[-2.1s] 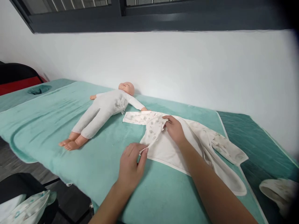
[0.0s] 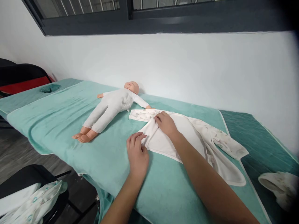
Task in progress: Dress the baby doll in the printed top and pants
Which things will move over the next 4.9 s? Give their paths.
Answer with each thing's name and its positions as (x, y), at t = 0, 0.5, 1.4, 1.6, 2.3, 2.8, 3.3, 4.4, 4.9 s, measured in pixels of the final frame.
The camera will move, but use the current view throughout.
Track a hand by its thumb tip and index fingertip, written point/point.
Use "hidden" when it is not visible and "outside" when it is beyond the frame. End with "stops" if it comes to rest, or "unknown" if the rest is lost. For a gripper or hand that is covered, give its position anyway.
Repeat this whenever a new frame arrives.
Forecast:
printed long-sleeved baby top: (180, 136) (175, 139) (173, 138) (171, 137) (171, 137) (172, 136) (172, 136) (176, 141) (176, 141)
left hand: (140, 147)/(147, 137) (150, 120)/(146, 122) (146, 117)/(146, 116) (146, 116)/(146, 116) (147, 116)/(147, 116) (148, 116)/(147, 116) (148, 117)/(147, 116) (108, 110)/(110, 109) (102, 103)/(108, 106)
right hand: (156, 117)/(155, 118) (159, 118)/(156, 116) (224, 139)/(235, 143) (239, 133)/(240, 133) (246, 128)/(246, 128) (245, 134)/(244, 128) (210, 124)/(213, 127) (165, 109)/(167, 106) (125, 90)/(129, 93)

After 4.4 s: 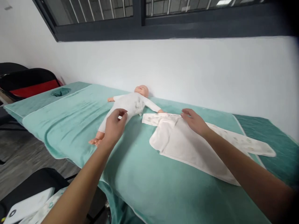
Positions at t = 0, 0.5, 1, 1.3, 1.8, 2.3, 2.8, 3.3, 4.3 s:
baby doll with white cloth body: (128, 105) (127, 107) (169, 106) (205, 129) (205, 132) (203, 140) (214, 148) (223, 139) (223, 139)
printed long-sleeved baby top: (194, 143) (194, 143) (194, 143) (194, 143) (194, 143) (173, 140) (175, 140) (176, 138) (221, 155)
left hand: (127, 115)/(127, 113) (117, 107)/(122, 110) (158, 106)/(156, 101) (204, 136)/(197, 126) (184, 130)/(185, 131) (169, 124)/(169, 125) (160, 116)/(160, 118) (168, 120)/(166, 120) (198, 113)/(195, 114)
right hand: (182, 114)/(182, 110) (137, 94)/(140, 96) (179, 73)/(185, 72) (212, 102)/(216, 97) (207, 100)/(211, 95) (170, 116)/(171, 112) (175, 121)/(179, 121) (197, 108)/(196, 105) (229, 127)/(221, 126)

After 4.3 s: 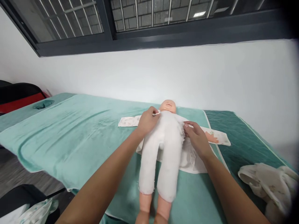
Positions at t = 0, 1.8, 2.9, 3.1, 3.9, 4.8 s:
baby doll with white cloth body: (165, 133) (167, 148) (163, 120) (162, 120) (158, 143) (158, 143)
printed long-sleeved baby top: (187, 151) (192, 151) (188, 141) (188, 140) (169, 132) (160, 131)
left hand: (159, 115)/(158, 116) (192, 130)/(198, 128) (185, 130)/(187, 125) (186, 128)/(187, 124) (184, 118)/(182, 113) (137, 154)/(137, 148)
right hand: (186, 124)/(184, 124) (202, 141)/(192, 140) unknown

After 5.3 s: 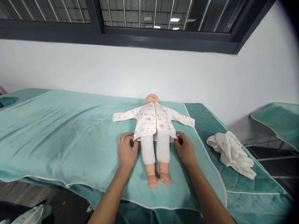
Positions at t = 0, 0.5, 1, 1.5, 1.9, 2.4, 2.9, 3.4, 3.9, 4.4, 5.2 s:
printed long-sleeved baby top: (155, 121) (155, 122) (156, 120) (156, 117) (157, 115) (169, 116) (173, 120) stops
printed baby pants: (231, 152) (231, 152) (231, 152) (231, 152) (231, 152) (231, 152) (231, 152) (226, 145) (202, 144) outside hidden
left hand: (135, 139)/(136, 141) (134, 141)/(135, 137) (135, 127)/(134, 127) (145, 113)/(146, 113) (143, 116)/(141, 113) (133, 120)/(134, 121) (125, 121)/(125, 126) (128, 132)/(128, 138) (187, 173)/(176, 138) unknown
right hand: (176, 138)/(174, 132) (179, 142)/(171, 130) (179, 133)/(178, 130) (169, 113)/(167, 116) (169, 121)/(170, 118) (179, 122)/(178, 126) (188, 135)/(185, 135) (230, 155)/(230, 147) (228, 126)/(211, 125) unknown

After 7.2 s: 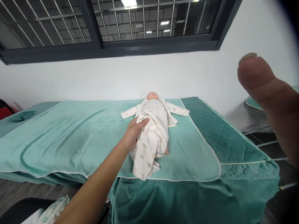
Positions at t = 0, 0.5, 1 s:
left hand: (151, 119)/(150, 116) (150, 120)/(149, 117) (157, 125)/(157, 118)

